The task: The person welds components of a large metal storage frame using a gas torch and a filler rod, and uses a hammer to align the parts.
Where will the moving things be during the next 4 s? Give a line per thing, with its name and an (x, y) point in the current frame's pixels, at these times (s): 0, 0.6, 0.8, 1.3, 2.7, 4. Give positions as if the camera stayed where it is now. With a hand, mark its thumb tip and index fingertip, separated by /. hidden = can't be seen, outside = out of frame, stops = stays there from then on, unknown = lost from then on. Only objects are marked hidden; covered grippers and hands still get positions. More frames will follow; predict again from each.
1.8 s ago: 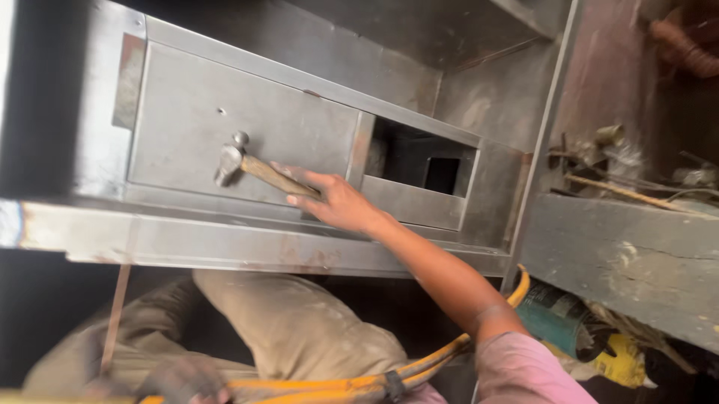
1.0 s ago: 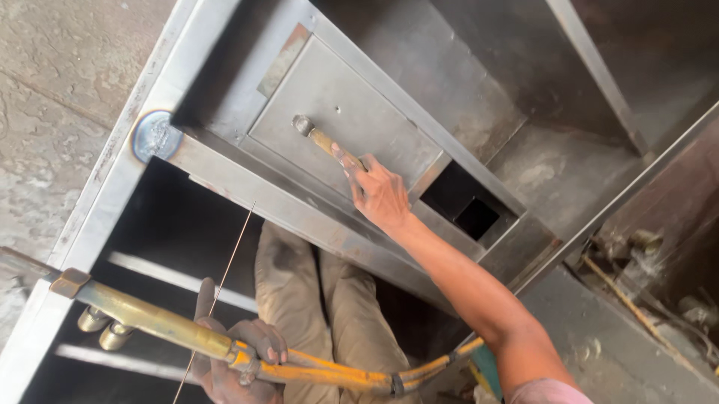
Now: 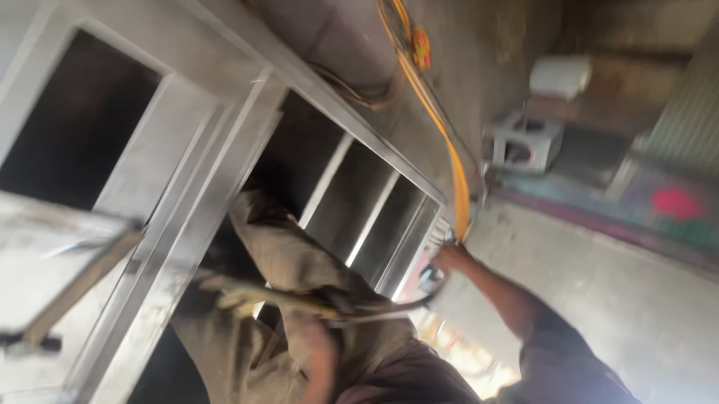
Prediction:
brass gas torch with orange hoses: (275, 297) (348, 315) (384, 241) (372, 157) (373, 146) (373, 145)
thin copper filler rod: (296, 318) (363, 380) (363, 334) hidden hidden hidden
left hand: (298, 319)/(315, 306) (387, 348)/(386, 336) (401, 310)/(396, 299) (250, 139)/(253, 145) (253, 105)/(254, 106) (253, 109)/(254, 110)
right hand: (406, 272)/(415, 271) (387, 280)/(378, 263) (383, 245)/(386, 223) (364, 149)/(363, 165) (361, 147)/(362, 156) (361, 145)/(362, 155)

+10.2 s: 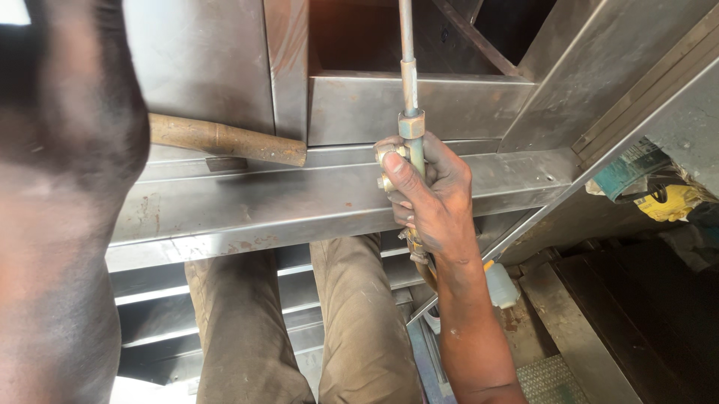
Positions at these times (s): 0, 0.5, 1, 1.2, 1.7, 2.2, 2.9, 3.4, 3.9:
ball-peen hammer with wooden handle: (204, 136) (204, 136) (204, 136) (204, 136) (72, 21) outside outside (685, 73) (638, 113)
brass gas torch with orange hoses: (415, 150) (417, 154) (361, 247) (220, 365) (74, 364) (54, 354) outside (40, 383) (350, 246)
thin copper filler rod: hidden hidden (425, 183) (331, 223) (106, 236) (128, 227) (124, 266) (168, 315) (373, 258)
left hand: outside (120, 105)/(116, 65) (375, 224)/(378, 221) (302, 338)/(333, 318) (155, 369)/(186, 367) (149, 366)/(183, 366) (127, 392)/(167, 377) (159, 370)/(179, 273) (377, 267)/(386, 248)
right hand: (390, 156)/(382, 153) (394, 158)/(387, 155) (327, 284)/(340, 224) (324, 345)/(345, 290) (207, 99)/(199, 26) (553, 24)/outside outside (601, 130)/(718, 71) (576, 179)/(650, 120)

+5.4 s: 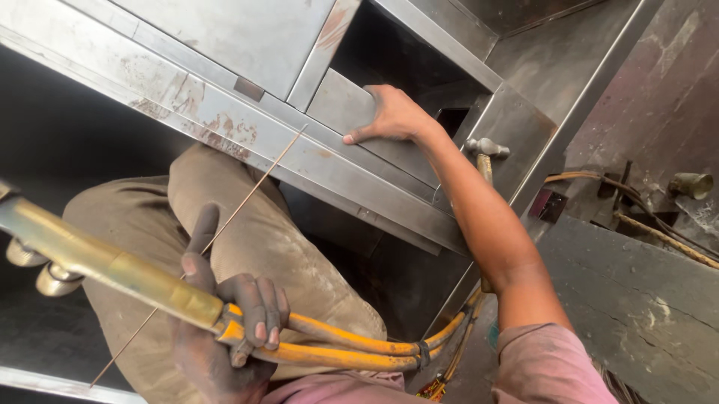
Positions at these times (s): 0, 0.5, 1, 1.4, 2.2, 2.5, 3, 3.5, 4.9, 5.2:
brass gas torch with orange hoses: (107, 264) (122, 245) (134, 276) (116, 237) (117, 260) (122, 265) (106, 261) (332, 183) (402, 115) (402, 114)
thin copper filler rod: (204, 249) (210, 240) (185, 227) (196, 232) (190, 248) (192, 253) (182, 254) (318, 223) (208, 144) (211, 148)
left hand: (179, 268)/(220, 213) (188, 254)/(227, 210) (152, 261)/(191, 198) (175, 242)/(214, 199) (172, 258)/(209, 212) (173, 263)/(210, 216) (161, 263)/(201, 208) (356, 213)/(362, 201) (237, 123)/(231, 110) (239, 125)/(235, 111)
right hand: (348, 141)/(356, 105) (347, 147)/(359, 104) (332, 124)/(349, 56) (337, 132)/(348, 87) (334, 133)/(343, 87) (336, 132)/(342, 89) (336, 132)/(340, 90) (325, 161)/(328, 135) (388, 133)/(404, 130) (388, 131)/(403, 130)

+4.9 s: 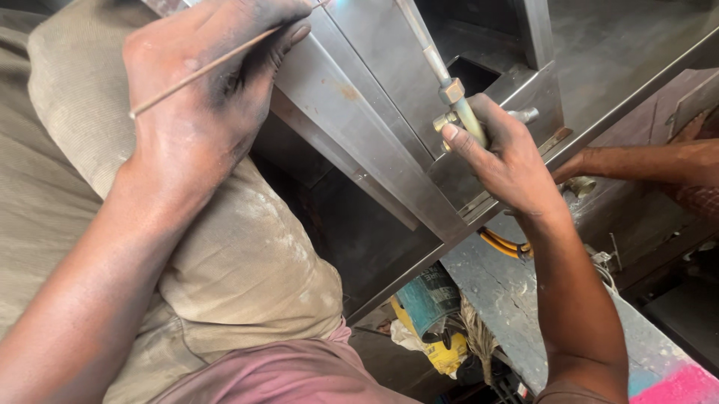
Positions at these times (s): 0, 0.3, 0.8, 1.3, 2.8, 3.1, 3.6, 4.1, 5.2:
thin copper filler rod: (219, 62) (218, 68) (206, 70) (193, 72) (197, 78) (196, 77) (202, 72) stops
left hand: (283, 46)/(289, 23) (280, 47)/(288, 24) (279, 52)/(285, 38) (271, 53)/(276, 43) (263, 59)/(271, 48) (263, 60)/(271, 49) (263, 61)/(272, 51) (261, 62)/(270, 50) (253, 59)/(261, 49)

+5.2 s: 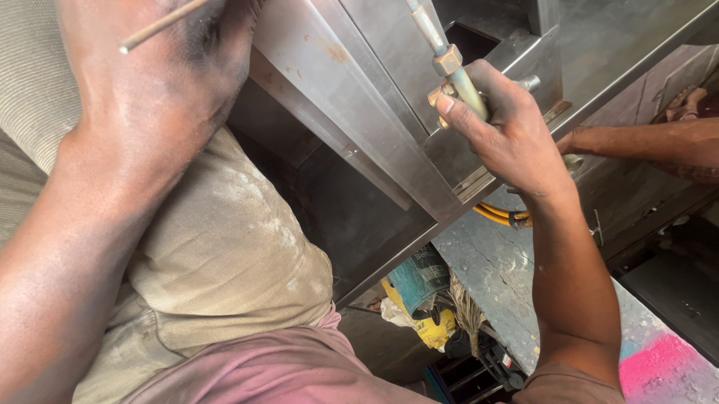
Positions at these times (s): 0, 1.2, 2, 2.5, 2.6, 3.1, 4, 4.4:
thin copper filler rod: (164, 24) (205, 29) (203, 23) (174, 15) (184, 19) (191, 20) (170, 6) (177, 8)
left hand: (222, 10)/outside (218, 4)/outside (214, 2)/outside outside stops

